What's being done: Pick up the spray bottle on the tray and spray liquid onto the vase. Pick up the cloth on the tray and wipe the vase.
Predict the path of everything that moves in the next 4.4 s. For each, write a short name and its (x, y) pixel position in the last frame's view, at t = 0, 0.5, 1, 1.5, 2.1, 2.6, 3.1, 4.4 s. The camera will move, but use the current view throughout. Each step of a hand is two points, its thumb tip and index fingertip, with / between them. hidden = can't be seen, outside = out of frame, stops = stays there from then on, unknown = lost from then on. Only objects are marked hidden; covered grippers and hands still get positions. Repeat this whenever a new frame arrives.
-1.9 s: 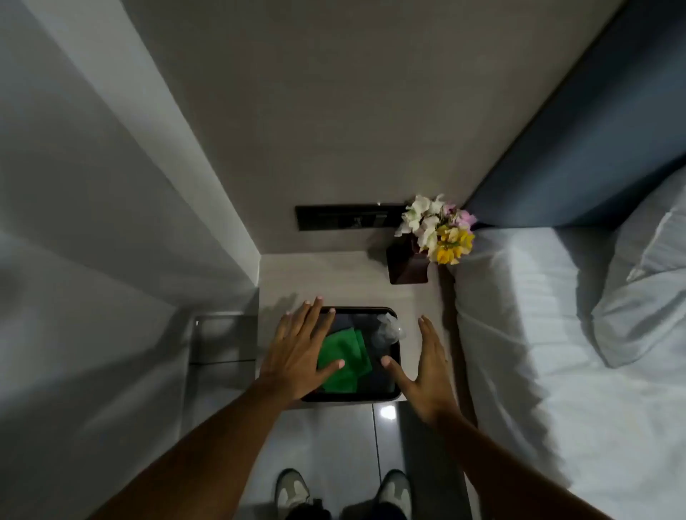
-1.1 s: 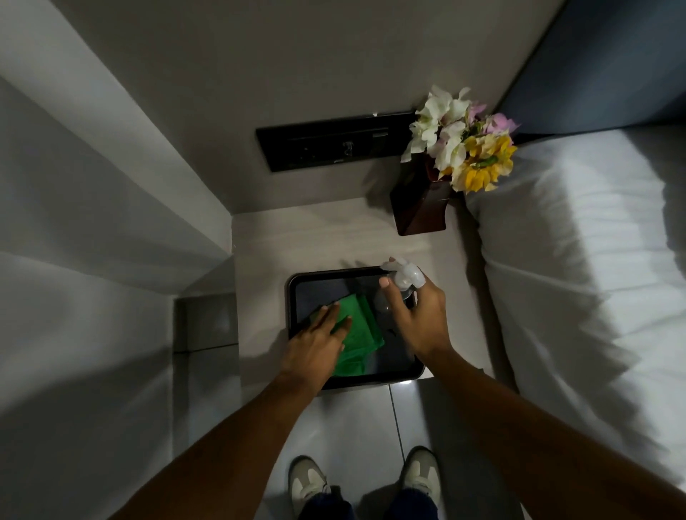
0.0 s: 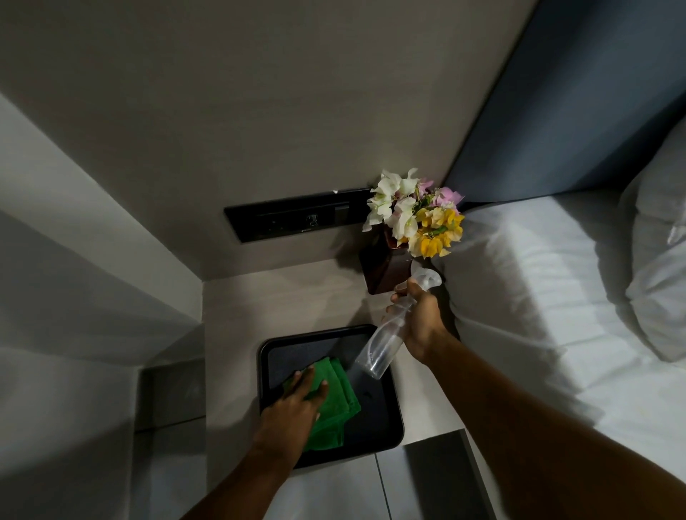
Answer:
clear plastic spray bottle: (392, 329) (391, 323) (389, 320) (343, 293) (308, 291) stops
green cloth: (329, 402) (329, 402) (329, 402) (329, 402) (329, 402) (330, 404) (308, 402) (411, 297)
left hand: (317, 409)/(328, 378) (315, 409)/(327, 379) (316, 409)/(327, 378) (315, 409)/(327, 378) (315, 410)/(328, 379) (315, 406)/(323, 373) (304, 378)/(305, 376) (396, 265)/(406, 224)
right hand: (405, 282)/(395, 292) (396, 279)/(389, 290) (402, 278)/(398, 284) (333, 286)/(350, 278) (294, 288)/(305, 265) (304, 332)/(329, 289) (289, 458)/(312, 367) (408, 297)/(414, 287)

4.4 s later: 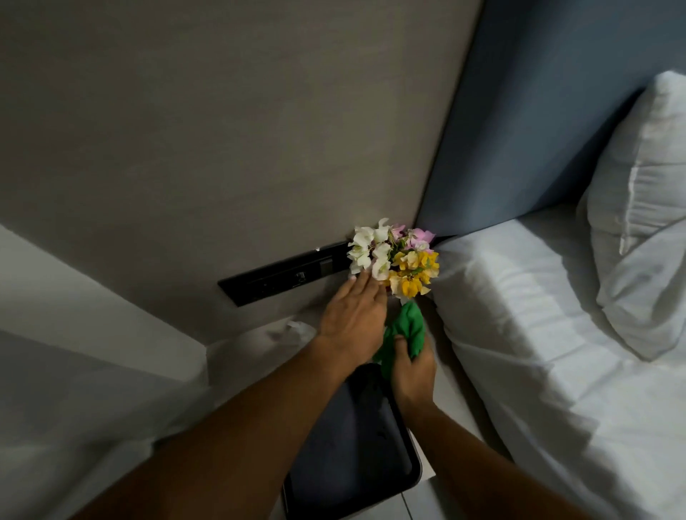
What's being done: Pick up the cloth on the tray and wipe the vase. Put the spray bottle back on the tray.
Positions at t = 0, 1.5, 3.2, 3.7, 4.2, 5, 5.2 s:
clear plastic spray bottle: (301, 333) (301, 333) (301, 333) (301, 333) (301, 333) (373, 422) (365, 431)
green cloth: (403, 335) (386, 325) (330, 443) (326, 440) (330, 444) (336, 451) (336, 451)
left hand: (382, 311)/(385, 270) (361, 315)/(389, 272) unknown
right hand: (400, 336)/(405, 323) (381, 331)/(391, 314) (322, 481)/(323, 436) (349, 451)/(337, 433) (294, 351)/(312, 308) (359, 430)/(366, 406) (350, 448)/(368, 387)

